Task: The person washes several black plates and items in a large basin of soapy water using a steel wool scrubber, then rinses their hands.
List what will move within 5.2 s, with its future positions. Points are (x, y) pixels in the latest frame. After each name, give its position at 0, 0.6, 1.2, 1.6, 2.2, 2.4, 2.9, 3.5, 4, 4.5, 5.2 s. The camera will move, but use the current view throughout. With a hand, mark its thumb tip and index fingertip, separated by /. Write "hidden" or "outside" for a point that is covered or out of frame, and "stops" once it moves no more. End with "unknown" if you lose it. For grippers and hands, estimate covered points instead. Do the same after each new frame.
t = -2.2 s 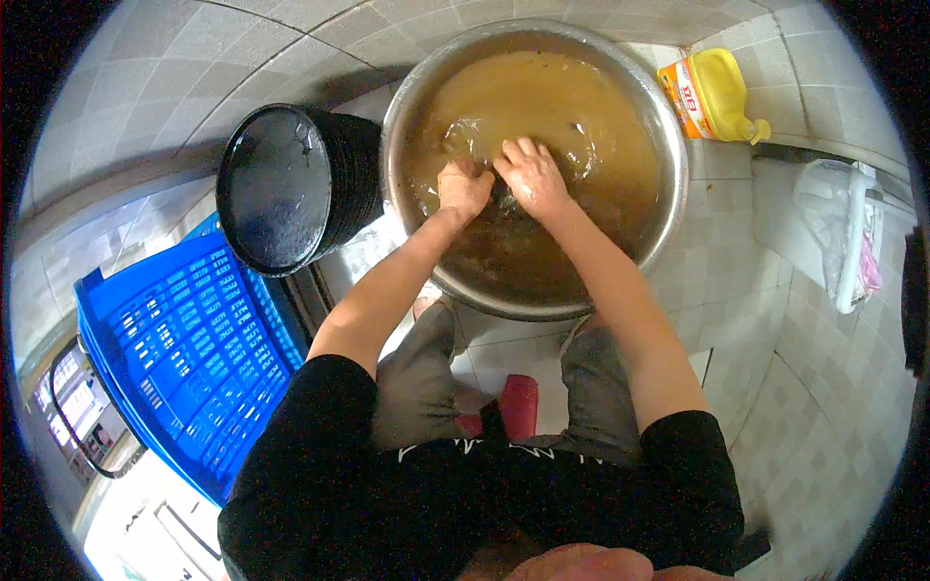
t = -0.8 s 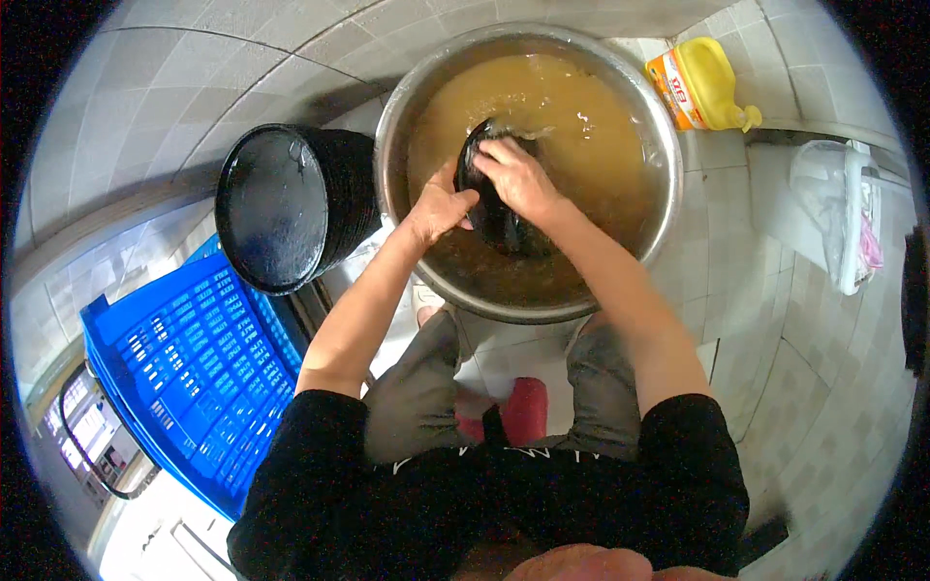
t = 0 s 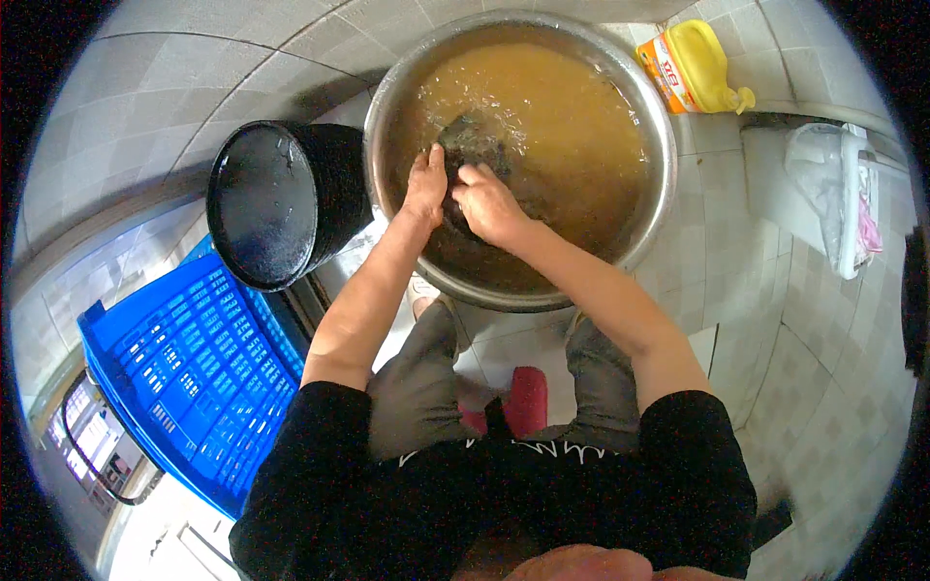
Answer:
round black plate: (474, 163) (491, 180) (479, 173) (460, 184) (461, 189) (456, 178) (469, 175) (508, 99) (497, 159) (491, 167) (471, 170)
steel wool scrubber: hidden hidden hidden hidden (438, 142) (471, 211) (459, 144) (568, 173) (558, 148) (501, 121) hidden
left hand: (431, 142)/(433, 148) (449, 146)/(443, 154) (450, 164)/(435, 162) (430, 158)/(426, 160) (425, 156)/(438, 163) (418, 162)/(427, 171) (442, 163)/(436, 160) (473, 126)/(465, 115) (479, 187)/(453, 150) (474, 199)/(465, 178) (466, 207)/(457, 190)
right hand: (464, 201)/(462, 203) (542, 177)/(542, 174) (521, 140)/(523, 137) (504, 214)/(504, 211) (450, 168)/(451, 168) (481, 209)/(474, 211) (484, 154)/(477, 141) (579, 158)/(579, 147) (573, 154)/(570, 138) (517, 130)/(510, 118) (503, 111)/(489, 97)

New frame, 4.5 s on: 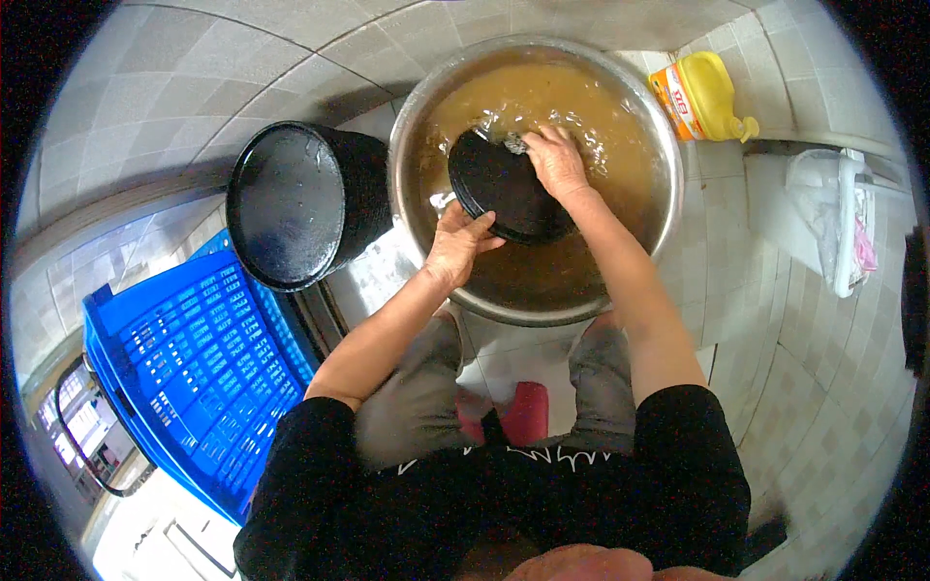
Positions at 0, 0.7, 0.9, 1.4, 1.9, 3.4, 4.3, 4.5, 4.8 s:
round black plate: (507, 186) (486, 187) (499, 183) (567, 140) (598, 203) (517, 192) (491, 173) (497, 174) (519, 204)
steel wool scrubber: (517, 142) hidden hidden hidden (643, 265) (539, 158) (573, 177) (584, 188) (601, 195)
left hand: (490, 215)/(482, 195) (480, 223)/(472, 206) (488, 215)/(480, 197) (580, 168)/(570, 158) (492, 191)/(475, 175) (486, 218)/(485, 191) (479, 181)/(470, 181) (476, 177)/(464, 173) (493, 208)/(499, 189)
right hand: (532, 151)/(525, 140) (518, 133)/(506, 118) (570, 151)/(561, 130) (566, 226)/(590, 174) (642, 210)/(637, 203) (543, 163)/(536, 156) (589, 182)/(579, 167) (598, 195)/(587, 179) (617, 201)/(603, 179)

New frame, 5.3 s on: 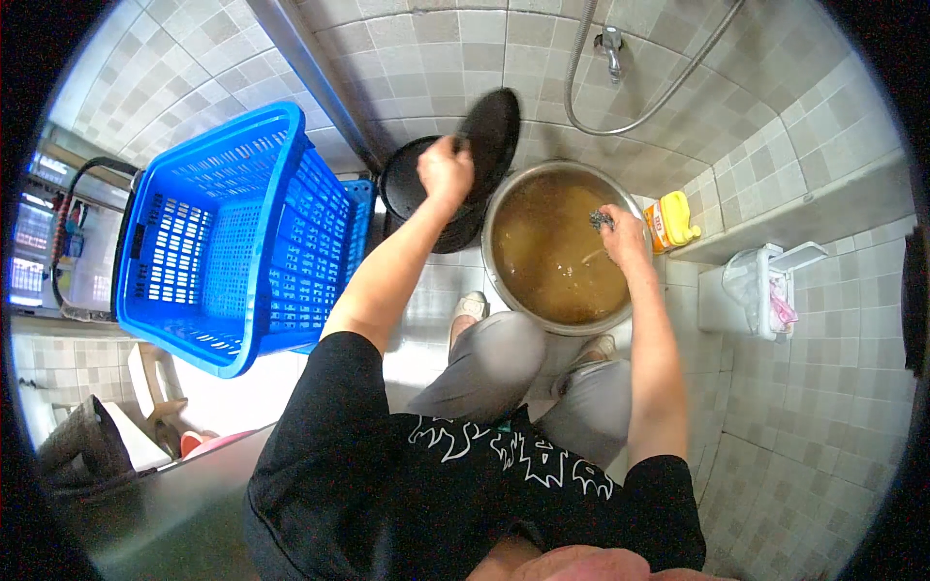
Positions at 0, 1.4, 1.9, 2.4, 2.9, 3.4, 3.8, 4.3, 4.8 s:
round black plate: (487, 148) (432, 178) stops
steel wool scrubber: (600, 221) (577, 240) (583, 253) (584, 260) (572, 247) (561, 234) (552, 224) (545, 267) (543, 220)
left hand: (467, 148)/(456, 141) (438, 201)/(431, 190) (523, 250)/(519, 239) (521, 258)/(506, 250) (515, 259)/(510, 257) (531, 250)/(529, 241) (542, 256)/(539, 238) (534, 235)/(531, 239) (531, 246)/(525, 236)
right hand: (607, 226)/(607, 210) (583, 244)/(579, 231) (590, 260)/(586, 247) (590, 271)/(589, 258) (583, 287)/(582, 278) (557, 265)/(553, 246) (562, 231)/(557, 216) (556, 283)/(543, 275) (552, 240)/(545, 224)

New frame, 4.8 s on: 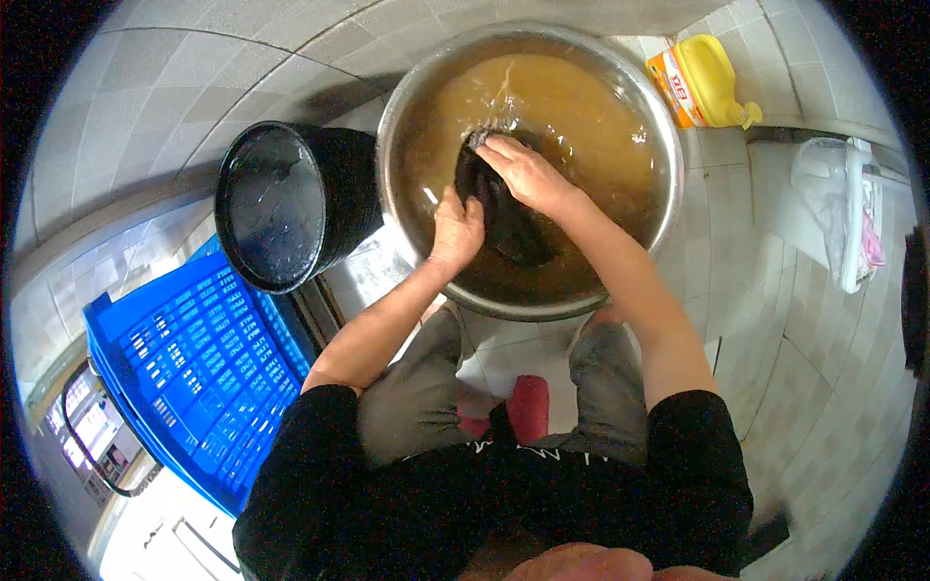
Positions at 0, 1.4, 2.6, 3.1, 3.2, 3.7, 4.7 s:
round black plate: (503, 200) (467, 184) (482, 193) (471, 189) (473, 191) (528, 141) (490, 191)
steel wool scrubber: (480, 141) hidden (468, 144) (488, 215) (501, 210) (575, 169) (524, 169)
left hand: (472, 198)/(459, 181) (435, 157)/(427, 164) (426, 166)/(438, 168) (431, 160)/(437, 165) (436, 156)/(439, 160) (499, 161)/(502, 142) (472, 208)/(469, 205)
right hand: (507, 167)/(484, 147) (524, 230)/(502, 216) (490, 174)/(468, 148) (515, 247)/(486, 225) (531, 240)/(502, 219) (578, 169)/(577, 153) (538, 183)/(521, 154)

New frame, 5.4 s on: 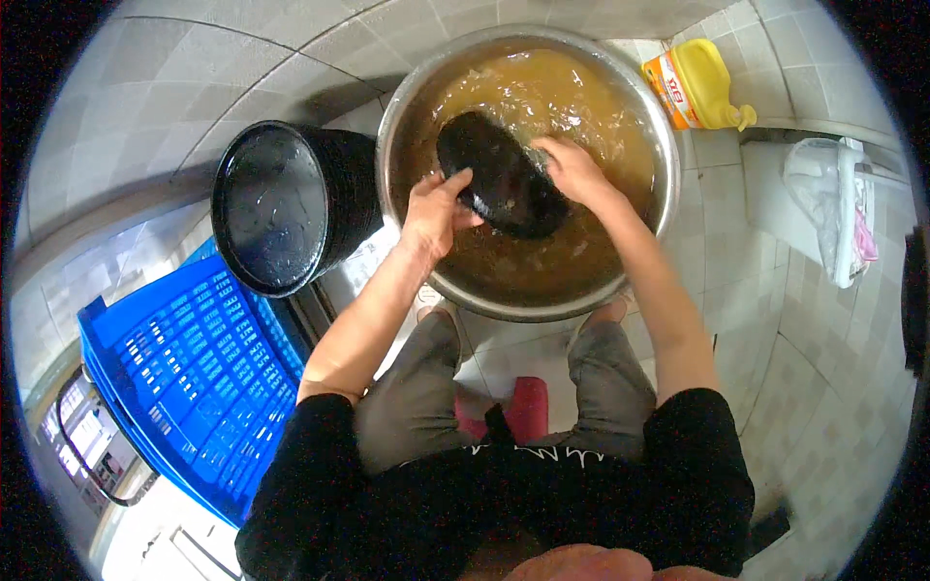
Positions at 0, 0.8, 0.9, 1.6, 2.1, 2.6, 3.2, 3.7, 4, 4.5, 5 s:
round black plate: (501, 176) (560, 181) (546, 196) (518, 182) (503, 183) (485, 186) (500, 196) hidden hidden hidden (484, 165)
steel wool scrubber: (541, 157) (592, 229) (592, 247) (488, 192) (511, 216) (530, 237) hidden hidden hidden hidden (582, 193)
left hand: (469, 171)/(462, 172) (471, 173)/(456, 162) (471, 182)/(466, 177) (476, 219)/(473, 190) (477, 206)/(477, 182) (456, 175)/(456, 175) (465, 181)/(463, 178) (464, 193)/(458, 190) (497, 181)/(494, 175) (481, 203)/(473, 199) (454, 156)/(438, 150)
right hand: (549, 161)/(532, 140) (597, 185)/(592, 182) (594, 202)/(585, 197) (503, 218)/(494, 200) (550, 199)/(538, 191) (536, 245)/(523, 234) (542, 163)/(538, 151) (575, 196)/(573, 191) (577, 204)/(571, 202) (560, 207)/(555, 207) (582, 193)/(578, 177)

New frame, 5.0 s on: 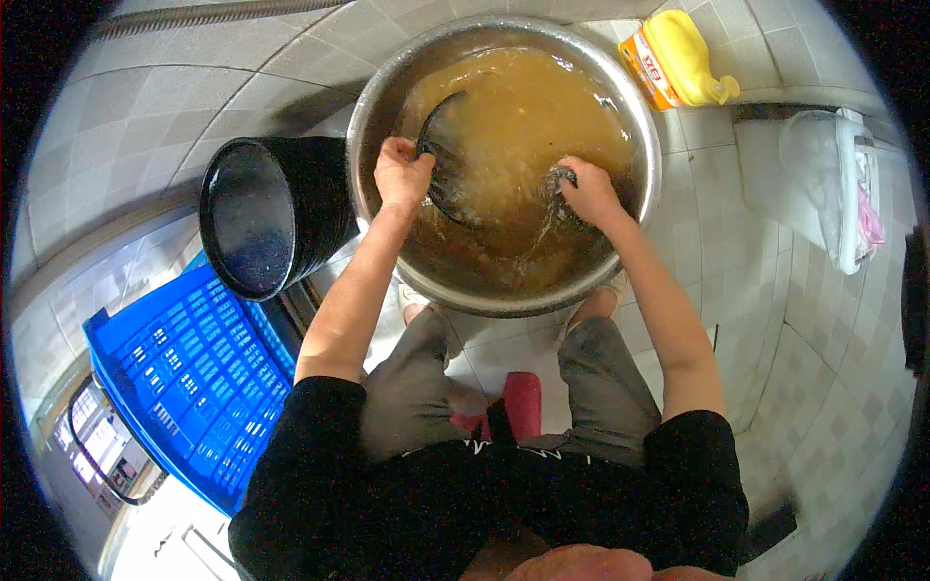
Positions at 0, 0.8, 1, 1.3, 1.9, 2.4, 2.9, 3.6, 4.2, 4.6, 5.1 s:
round black plate: (458, 160) (500, 146) (513, 145) (509, 141) (418, 139) (257, 199) (292, 199) (468, 165) (480, 172) (437, 156) (240, 198)
steel wool scrubber: (561, 182) (512, 138) (574, 144) (568, 169) (590, 171) (537, 219) (416, 232) (549, 138) (564, 191) (566, 188) (575, 201)
left hand: (426, 154)/(411, 149) (479, 153)/(487, 131) (485, 143)/(481, 129) (460, 135)/(455, 117) (325, 147)/(319, 139) (231, 256)/(243, 239) (252, 249)/(258, 230) (391, 167)/(401, 164) (445, 178)/(442, 178) (415, 175)/(405, 166) (208, 238)/(213, 231)
right hand: (560, 182)/(556, 166) (541, 145)/(517, 115) (561, 159)/(547, 130) (559, 160)/(557, 133) (569, 156)/(576, 135) (518, 211)/(521, 180) (438, 238)/(399, 197) (570, 149)/(569, 143) (585, 196)/(574, 183) (584, 191)/(575, 179) (580, 198)/(577, 179)

